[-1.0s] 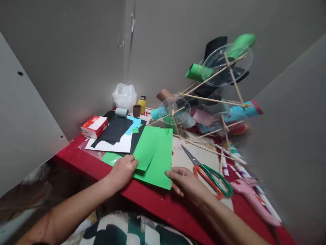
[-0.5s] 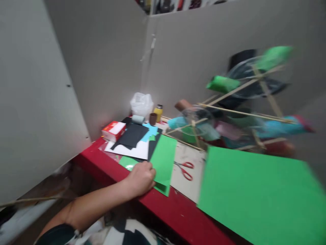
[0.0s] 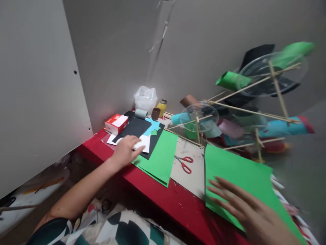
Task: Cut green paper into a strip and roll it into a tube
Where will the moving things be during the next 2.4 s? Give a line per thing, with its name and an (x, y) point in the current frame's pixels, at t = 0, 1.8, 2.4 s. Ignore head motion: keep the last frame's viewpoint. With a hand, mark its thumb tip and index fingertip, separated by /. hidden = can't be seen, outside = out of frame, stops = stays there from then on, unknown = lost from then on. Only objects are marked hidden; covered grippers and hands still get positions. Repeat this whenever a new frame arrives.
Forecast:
green paper stack with cut sheet: (160, 158) (149, 156) (148, 157)
left hand: (143, 147)/(140, 142) (134, 145)/(135, 143) (135, 141)/(136, 137)

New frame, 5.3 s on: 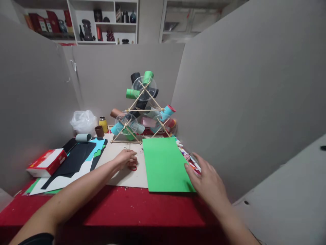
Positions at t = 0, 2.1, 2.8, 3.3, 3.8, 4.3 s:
full green paper sheet: (166, 162) (130, 149) (125, 171) (126, 176) (127, 174) (117, 167)
left hand: (138, 152)/(137, 153) (103, 158)/(108, 160) (109, 152)/(111, 151) (109, 155)/(112, 155) (108, 154)/(111, 152) (105, 151)/(107, 149)
right hand: (187, 167)/(191, 157) (137, 148)/(137, 147) (136, 149)/(135, 147) (137, 153)/(135, 151) (137, 151)/(136, 148) (134, 160)/(132, 143)

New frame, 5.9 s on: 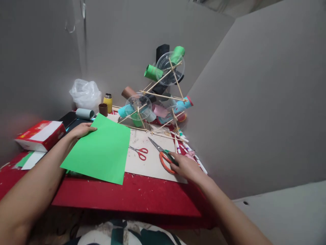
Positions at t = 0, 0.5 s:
large orange and green scissors: (166, 157) (196, 160)
right hand: (172, 164)/(167, 155) (199, 167)/(198, 158)

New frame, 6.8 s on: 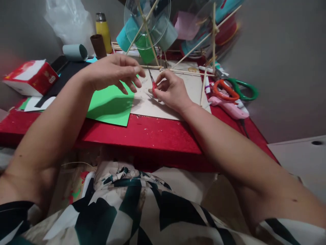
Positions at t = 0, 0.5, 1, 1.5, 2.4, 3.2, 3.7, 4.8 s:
full green paper sheet: (112, 102) (112, 102) (110, 100) (112, 103) (114, 107) (105, 101) (119, 93) (118, 80)
small red-handled scissors: (153, 83) (153, 81) (157, 85) (158, 87) (172, 87) (175, 87) stops
left hand: (141, 68)/(145, 77) (109, 57)/(113, 66) (85, 79)/(80, 76) (91, 84)/(87, 81) (95, 77)/(88, 74) (87, 49)/(92, 56) (101, 45)/(104, 52) (151, 47)/(146, 61)
right hand: (151, 92)/(155, 85) (147, 83)/(154, 80) (158, 88)/(160, 88) (162, 89)/(162, 89) (174, 84)/(170, 87) (132, 61)/(136, 65) (140, 62)/(139, 71) (177, 15)/(163, 6)

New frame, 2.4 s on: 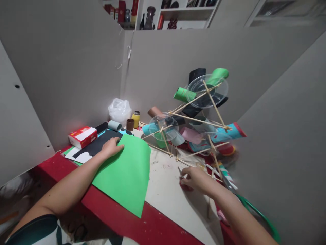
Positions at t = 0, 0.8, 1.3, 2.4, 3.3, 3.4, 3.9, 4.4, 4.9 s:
full green paper sheet: (127, 170) (123, 169) (135, 169) (139, 178) (136, 172) (136, 171) (143, 171) (148, 169) (151, 163)
left hand: (123, 146)/(119, 140) (127, 139)/(127, 137) (136, 139)/(136, 138) (164, 169)/(159, 172) (110, 172)/(112, 173) (108, 172)/(113, 173) (110, 177)/(125, 180) (117, 172)/(128, 177) (125, 171)/(130, 174)
right hand: (182, 179)/(179, 179) (151, 152)/(154, 150) (157, 158)/(155, 159) (180, 164)/(173, 152) (160, 213)/(149, 206) (162, 208)/(152, 201) (170, 206)/(161, 196) (175, 201)/(164, 193) (173, 195)/(167, 188)

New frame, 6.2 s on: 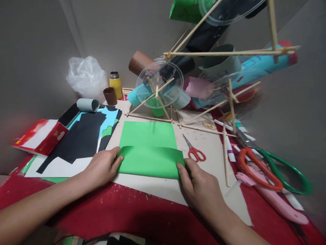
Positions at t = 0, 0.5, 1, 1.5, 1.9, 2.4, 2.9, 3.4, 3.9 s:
full green paper sheet: (150, 150) (150, 151) (150, 150) (152, 151) (149, 150) (149, 148) (149, 149) (147, 158) (155, 177)
left hand: (122, 158)/(118, 162) (122, 156)/(120, 155) (123, 157)/(123, 143) (120, 156)/(128, 148) (158, 207)/(166, 175) (156, 205)/(163, 174) (135, 198)/(138, 161) (121, 165)/(120, 147) (135, 164)/(133, 162)
right hand: (178, 165)/(179, 168) (178, 165)/(178, 165) (179, 170)/(174, 161) (178, 170)/(173, 163) (177, 169)/(172, 163) (155, 197)/(156, 174) (161, 205)/(156, 177) (180, 199)/(177, 176) (197, 174)/(189, 159)

